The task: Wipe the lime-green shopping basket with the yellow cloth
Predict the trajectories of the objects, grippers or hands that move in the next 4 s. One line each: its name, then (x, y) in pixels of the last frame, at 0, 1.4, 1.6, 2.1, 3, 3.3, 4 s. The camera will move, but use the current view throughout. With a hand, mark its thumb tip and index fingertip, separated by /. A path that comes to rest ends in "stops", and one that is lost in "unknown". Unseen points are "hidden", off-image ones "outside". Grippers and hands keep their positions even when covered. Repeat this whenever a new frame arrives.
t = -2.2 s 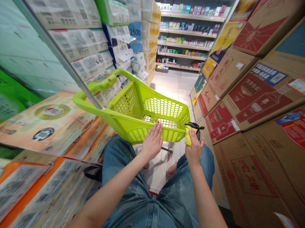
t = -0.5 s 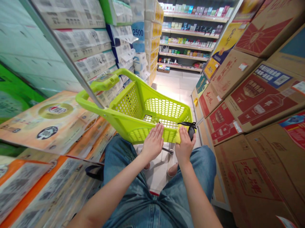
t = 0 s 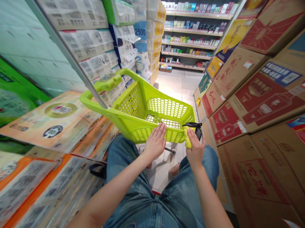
yellow cloth with black trim: (192, 135) (179, 131) (195, 134) (178, 130) (191, 134) (186, 132) (194, 134)
right hand: (189, 144)/(186, 130) (178, 142)/(173, 127) (192, 145)/(189, 130) (176, 141)/(170, 126) (189, 144)/(185, 130) (181, 140)/(179, 126) (189, 142)/(189, 128)

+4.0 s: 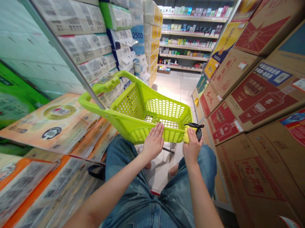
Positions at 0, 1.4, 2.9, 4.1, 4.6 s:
yellow cloth with black trim: (191, 134) (191, 134) (192, 134) (174, 131) (193, 135)
right hand: (186, 142)/(186, 128) (189, 144)/(187, 129) (189, 144)/(187, 129) (171, 141)/(168, 125) (191, 145)/(189, 130)

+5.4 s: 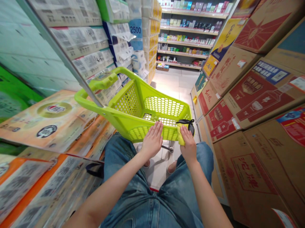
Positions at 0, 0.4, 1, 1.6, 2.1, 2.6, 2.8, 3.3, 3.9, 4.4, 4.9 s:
yellow cloth with black trim: (184, 132) (169, 127) (190, 132) (184, 132) (170, 128) (192, 133) (180, 130) (191, 133) (174, 129) (188, 131) (184, 130)
right hand: (184, 142)/(180, 127) (167, 137)/(165, 123) (187, 142)/(186, 127) (183, 141)/(180, 128) (167, 137)/(165, 123) (189, 142)/(188, 128) (175, 139)/(174, 124) (189, 142)/(187, 129) (172, 137)/(167, 124) (183, 138)/(183, 125) (182, 139)/(178, 127)

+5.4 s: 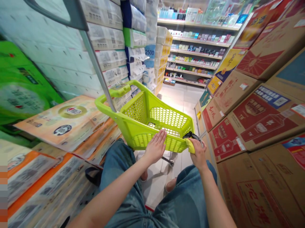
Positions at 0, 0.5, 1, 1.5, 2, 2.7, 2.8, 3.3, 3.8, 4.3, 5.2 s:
lime-green wheeled shopping basket: (152, 121) (164, 120) (172, 115) (175, 120) (172, 120) (163, 117) (162, 117) (160, 116) (159, 117) stops
yellow cloth with black trim: (192, 142) (195, 143) (173, 138) (185, 148) (183, 148) (164, 144) (177, 144) (157, 145) (176, 144) (155, 147) (164, 147)
left hand: (165, 144)/(167, 132) (170, 137)/(172, 127) (167, 133)/(171, 130) (156, 138)/(161, 133) (153, 148)/(158, 139) (148, 148)/(154, 139) (147, 148)/(153, 139) (146, 149)/(151, 140) (144, 149)/(149, 140) (141, 150)/(146, 141) (140, 151)/(144, 140)
right hand: (193, 149)/(187, 140) (192, 150)/(191, 140) (170, 146)/(168, 134) (184, 156)/(181, 144) (184, 157)/(179, 145) (165, 155)/(160, 141) (176, 155)/(172, 141) (154, 155)/(152, 142) (174, 153)/(171, 141) (154, 157)/(150, 144) (166, 160)/(160, 145)

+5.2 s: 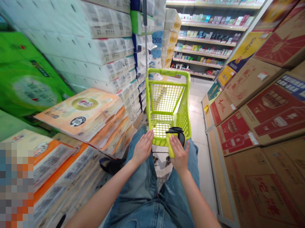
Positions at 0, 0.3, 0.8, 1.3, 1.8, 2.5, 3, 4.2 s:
yellow cloth with black trim: (174, 139) (185, 139) (167, 139) (168, 139) (183, 138) (171, 139) (161, 139) (190, 139)
right hand: (176, 152)/(170, 138) (181, 151)/(180, 135) (169, 152)/(163, 138) (165, 149)/(162, 135) (183, 151)/(178, 137) (173, 151)/(166, 139) (159, 149)/(156, 136) (188, 151)/(184, 139)

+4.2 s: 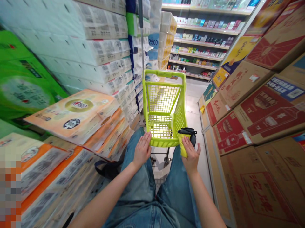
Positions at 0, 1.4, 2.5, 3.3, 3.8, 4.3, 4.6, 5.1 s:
yellow cloth with black trim: (186, 139) (168, 140) (184, 138) (184, 138) (167, 139) (162, 138) (167, 140) (158, 139)
right hand: (184, 151)/(181, 139) (169, 152)/(163, 139) (181, 148)/(178, 135) (180, 149)/(177, 137) (168, 151)/(162, 139) (159, 149)/(155, 136) (168, 151)/(161, 139) (156, 149)/(152, 137)

